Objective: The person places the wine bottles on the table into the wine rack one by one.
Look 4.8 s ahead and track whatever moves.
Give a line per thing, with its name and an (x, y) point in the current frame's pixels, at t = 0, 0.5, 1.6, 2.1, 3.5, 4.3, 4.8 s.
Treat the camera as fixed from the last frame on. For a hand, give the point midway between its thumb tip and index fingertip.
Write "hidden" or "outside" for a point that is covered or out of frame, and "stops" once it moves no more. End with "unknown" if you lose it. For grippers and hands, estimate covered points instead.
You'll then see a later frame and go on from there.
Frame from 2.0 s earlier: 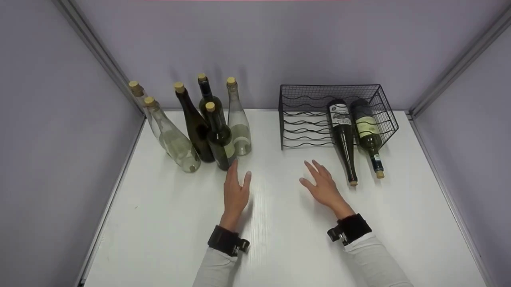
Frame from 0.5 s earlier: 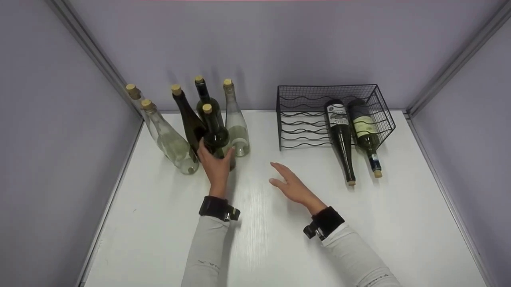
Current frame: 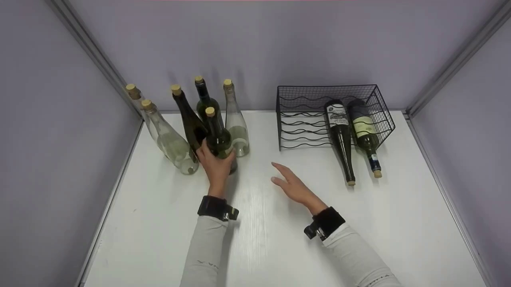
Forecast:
green wine bottle with cream label: (219, 143) (221, 145) (241, 159) (252, 166) (265, 177) (284, 176) (299, 174)
left hand: (218, 143) (221, 144) (241, 158) (252, 164) (268, 176) (278, 180) (275, 178)
right hand: (271, 170) (273, 167) (283, 162) (291, 159) (284, 185) (303, 189) (319, 189)

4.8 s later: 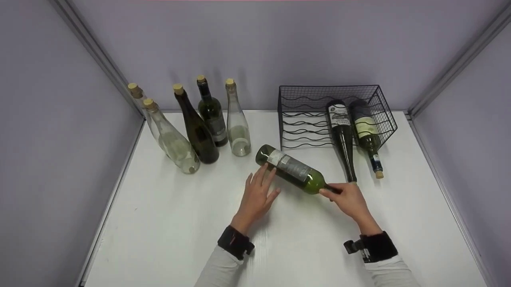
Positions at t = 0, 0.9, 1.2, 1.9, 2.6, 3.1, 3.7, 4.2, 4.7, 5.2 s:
green wine bottle with cream label: (301, 174) (324, 170) (327, 166) (322, 156) (323, 150) (322, 145) (320, 139) (319, 136) stops
right hand: (320, 189) (344, 188) (344, 185) (332, 180) (327, 172) (325, 169) (324, 161) (322, 157) (320, 157) (321, 162)

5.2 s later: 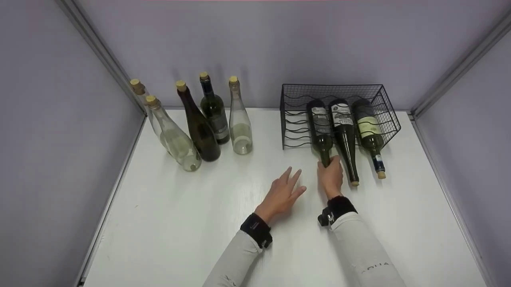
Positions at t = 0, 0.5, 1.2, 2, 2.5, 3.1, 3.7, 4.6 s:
right hand: (323, 161) (323, 161) (320, 162) (321, 163) (321, 163) (322, 160) (323, 157) (293, 167)

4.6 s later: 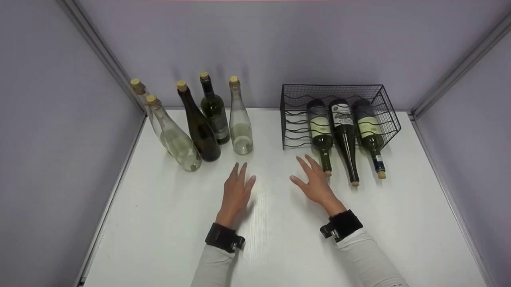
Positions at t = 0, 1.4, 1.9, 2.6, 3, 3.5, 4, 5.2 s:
clear glass wine bottle: (175, 139) (175, 139) (175, 139) (175, 140) (182, 147) (204, 153) (224, 163) (239, 175)
left hand: (248, 170) (174, 151) (178, 145) (179, 143) (184, 147) (200, 154) (217, 161) (236, 172)
right hand: (293, 167) (271, 166) (270, 161) (261, 161) (263, 161) (264, 159) (269, 163) (269, 184)

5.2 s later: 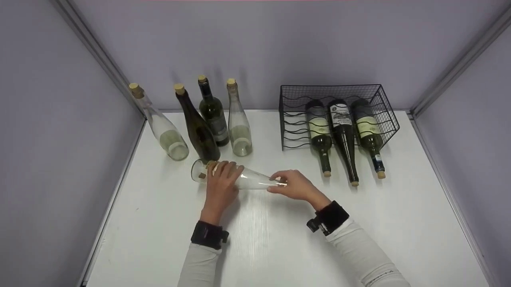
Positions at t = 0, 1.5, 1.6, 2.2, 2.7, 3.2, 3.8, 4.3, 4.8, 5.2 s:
clear glass wine bottle: (238, 177) (264, 176) (267, 174) (286, 172) (298, 168) (306, 169) (315, 165) (315, 162) (309, 155) (303, 148)
left hand: (235, 174) (263, 177) (263, 176) (262, 176) (268, 177) (273, 179) unknown
right hand: (268, 185) (297, 188) (300, 187) (316, 188) (327, 188) (337, 191) (344, 190) (340, 186) (325, 183) (317, 176)

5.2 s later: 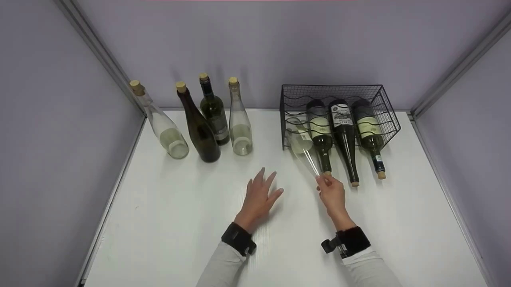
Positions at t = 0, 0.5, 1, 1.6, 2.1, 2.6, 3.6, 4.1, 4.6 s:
clear glass wine bottle: (303, 147) (300, 142) (298, 139) (296, 136) stops
right hand: (318, 176) (307, 171) (301, 165) (299, 159) (300, 160) (297, 159) (293, 159) (295, 159) (296, 163)

